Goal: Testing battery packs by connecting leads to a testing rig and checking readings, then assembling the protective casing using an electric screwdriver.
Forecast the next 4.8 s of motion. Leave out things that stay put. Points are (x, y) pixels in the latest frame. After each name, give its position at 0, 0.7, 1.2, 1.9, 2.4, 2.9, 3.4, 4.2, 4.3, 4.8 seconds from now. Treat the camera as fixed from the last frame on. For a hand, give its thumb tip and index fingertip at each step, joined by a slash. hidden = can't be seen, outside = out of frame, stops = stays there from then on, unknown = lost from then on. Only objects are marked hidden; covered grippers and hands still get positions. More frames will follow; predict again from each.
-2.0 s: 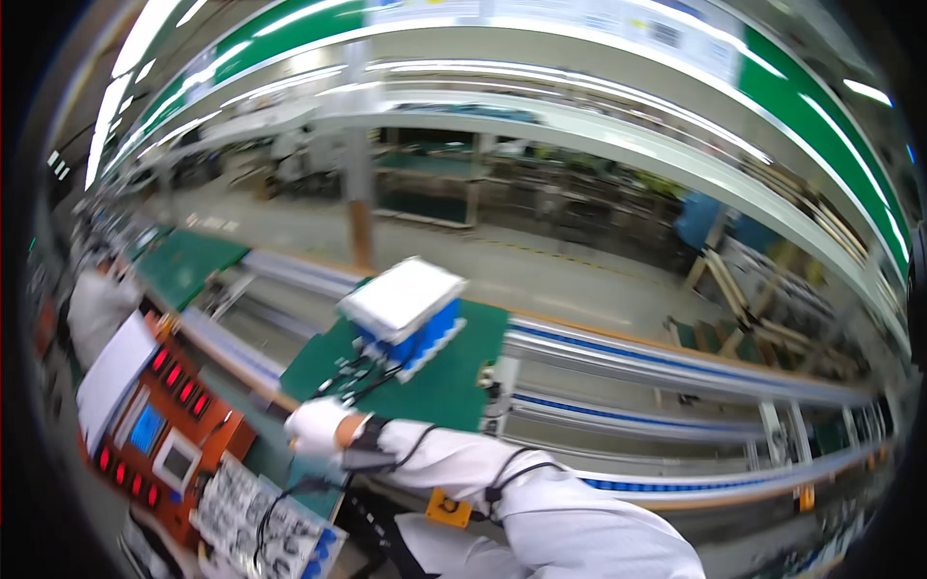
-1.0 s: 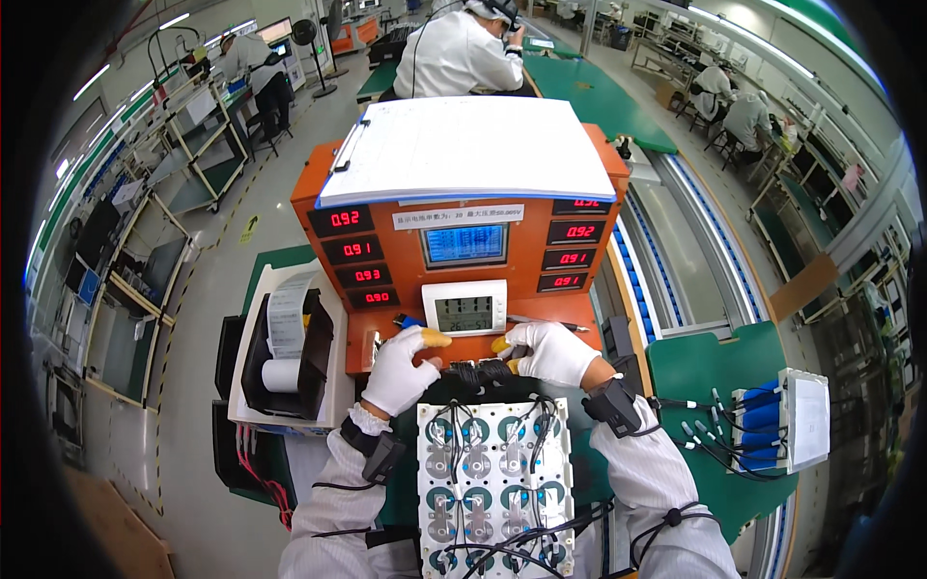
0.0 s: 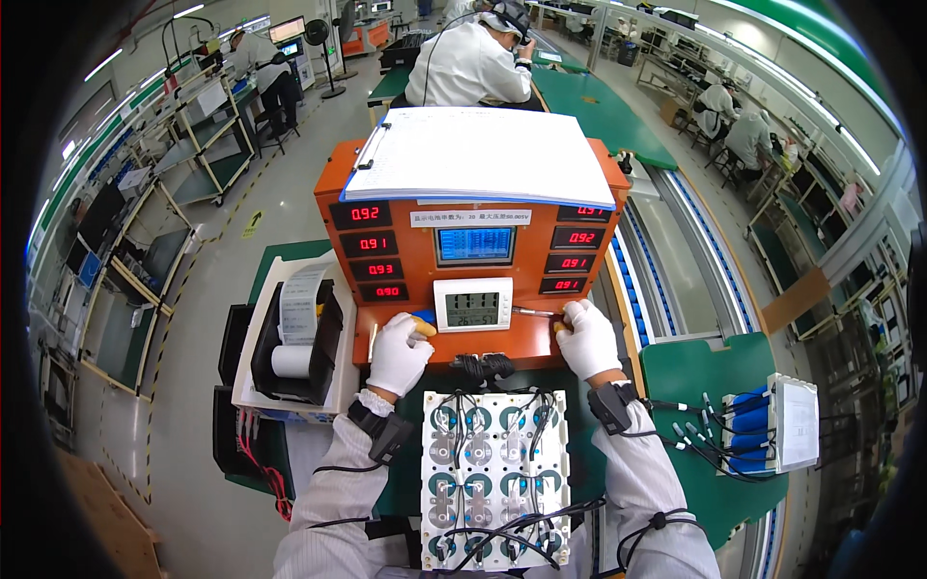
left hand: (425, 343)/(428, 335) (454, 367)/(454, 349) (463, 364)/(465, 350) (468, 363)/(472, 347) (472, 361)/(474, 347) (465, 360)/(472, 347) stops
right hand: (562, 327)/(563, 318) (519, 359)/(514, 344) (497, 362)/(494, 349) stops

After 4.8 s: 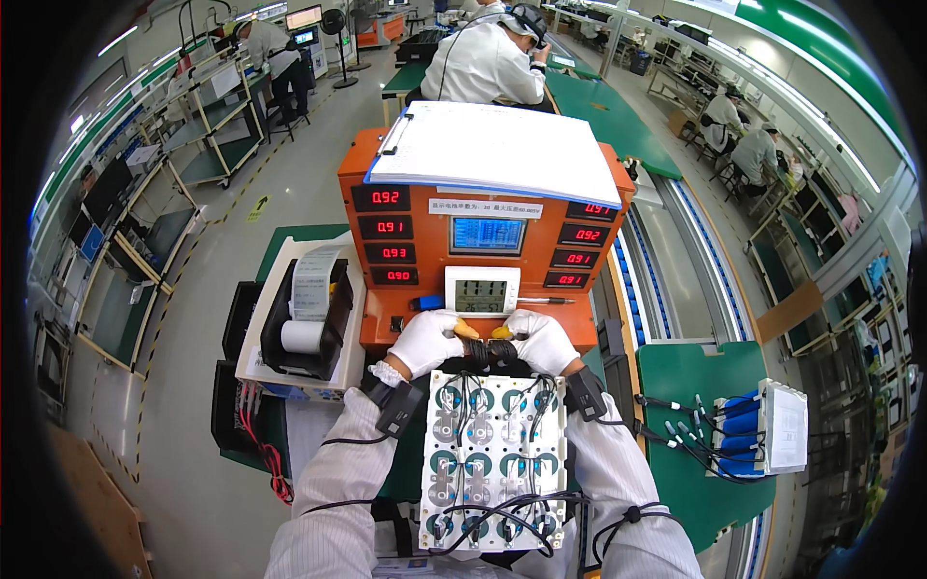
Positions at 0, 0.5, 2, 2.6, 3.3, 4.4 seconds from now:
battery pack with white cell holder and black leads: (494, 459) (494, 459) (494, 459) (497, 458) (486, 467) (465, 454)
left hand: (466, 347)/(473, 337) (470, 347)/(475, 335) (460, 374)/(451, 315) (424, 537)/(426, 521) (401, 535)/(430, 508) (428, 555)/(414, 531)
right hand: (496, 348)/(500, 338) (500, 347)/(509, 340) (512, 360)/(503, 331) (495, 350)/(496, 336) (558, 374)/(557, 386) (549, 503)/(562, 492)

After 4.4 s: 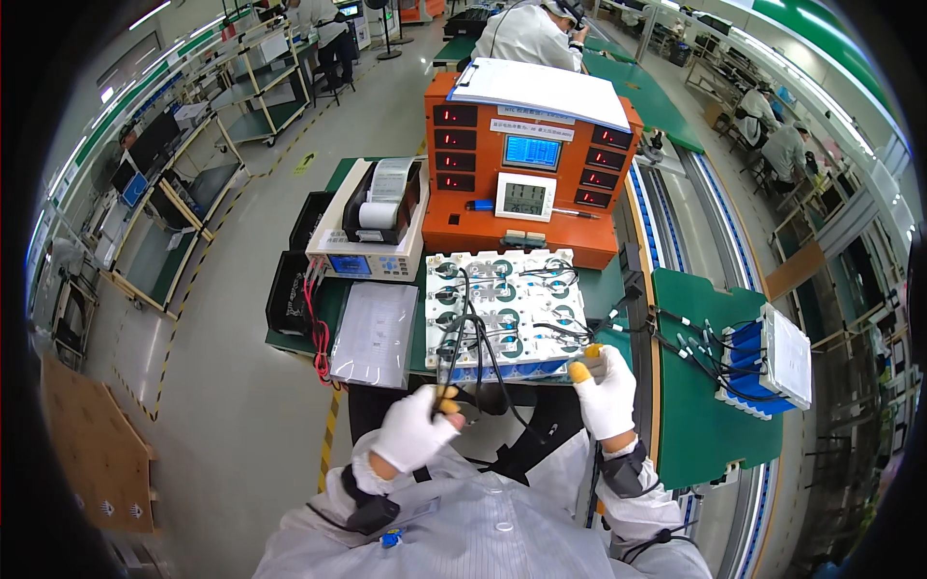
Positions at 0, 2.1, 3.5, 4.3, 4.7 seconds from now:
left hand: (458, 418)/(447, 395) (439, 218)/(445, 251) (506, 416)/(496, 402) (500, 399)/(500, 357) (507, 419)/(505, 432)
right hand: (574, 366)/(585, 362) (600, 353)/(596, 376) (511, 409)/(510, 397) (562, 418)/(550, 419) (564, 441)/(553, 440)

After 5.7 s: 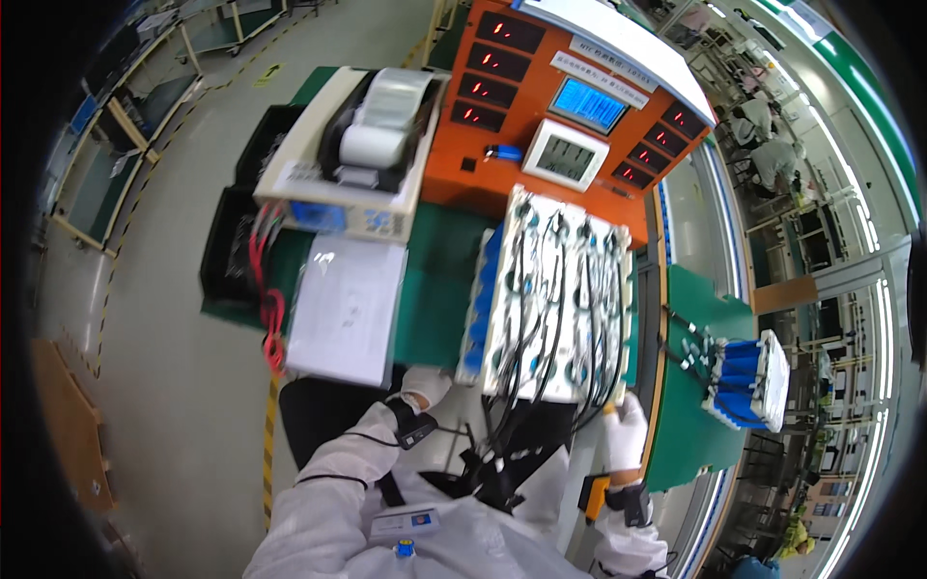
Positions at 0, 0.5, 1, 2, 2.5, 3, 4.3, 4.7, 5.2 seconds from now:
white slotted cover plate: hidden hidden hidden (584, 459) (706, 454) (685, 406) (625, 341) (557, 291) (546, 288)
left hand: (439, 374)/(440, 366) (467, 365)/(464, 360) (417, 359)/(415, 350) (495, 546)/(491, 489) (501, 460)/(506, 438) (557, 430)/(537, 420) (577, 436)/(585, 360) (492, 338)/(477, 278) (508, 275)/(486, 221)
right hand: (600, 404)/(608, 386) (595, 409)/(585, 399) (575, 422)/(579, 405) (583, 541)/(585, 485) (717, 455)/(701, 423) (683, 406)/(667, 406) (640, 368)/(646, 334) (616, 310)/(631, 293) (573, 251)/(599, 213)

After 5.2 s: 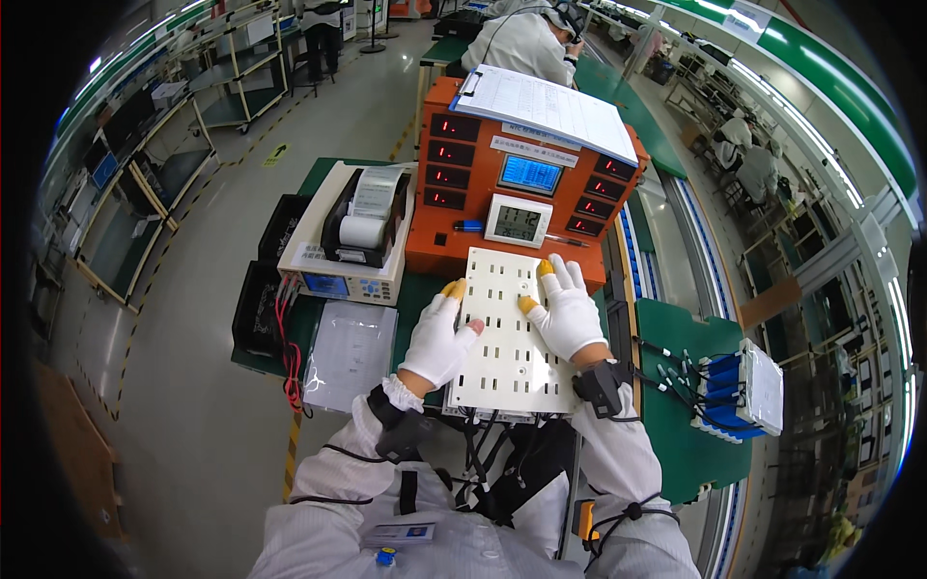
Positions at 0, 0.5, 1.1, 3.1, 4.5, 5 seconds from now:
white slotted cover plate: (511, 333) (511, 334) (509, 337) (532, 334) (521, 330) (521, 330)
teal electric screwdriver: hidden hidden hidden hidden (700, 493) (671, 478)
left hand: (478, 325)/(459, 284) (475, 326)/(460, 291) (473, 333)/(454, 298) (504, 376)/(510, 311) unknown
right hand: (532, 301)/(553, 267) (517, 300)/(541, 262) (515, 290)/(532, 259) unknown

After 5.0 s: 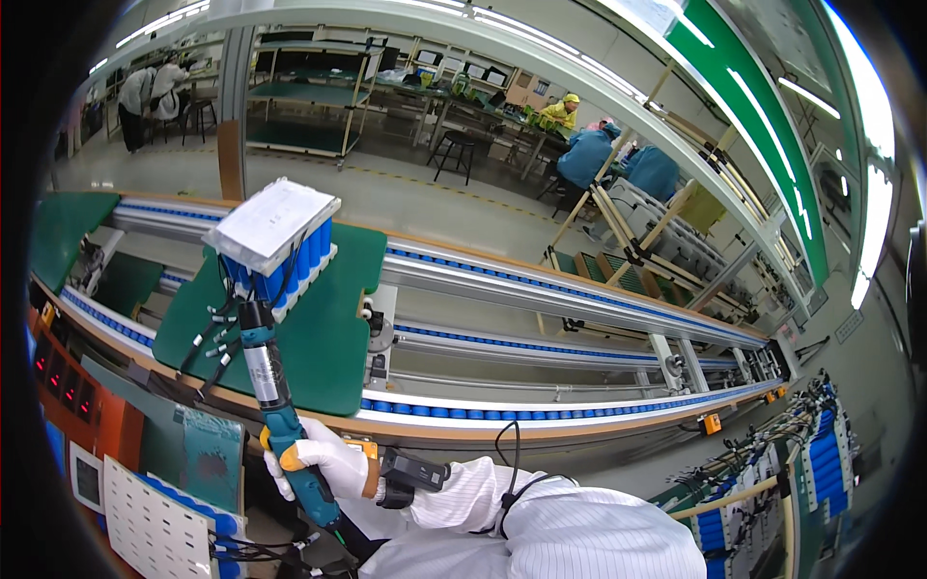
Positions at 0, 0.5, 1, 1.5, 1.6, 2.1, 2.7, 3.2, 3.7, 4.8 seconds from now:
teal electric screwdriver: (281, 423) (261, 441) (239, 479) (207, 449) (190, 446) (108, 486) (134, 502) (92, 438) (104, 400) (108, 424)
right hand: (287, 455)/(269, 438) (264, 481)/(248, 464) (243, 482)/(223, 473) (215, 456)/(189, 446) (189, 445)/(164, 432) (102, 473)/(82, 457) (140, 537)/(138, 520) unknown

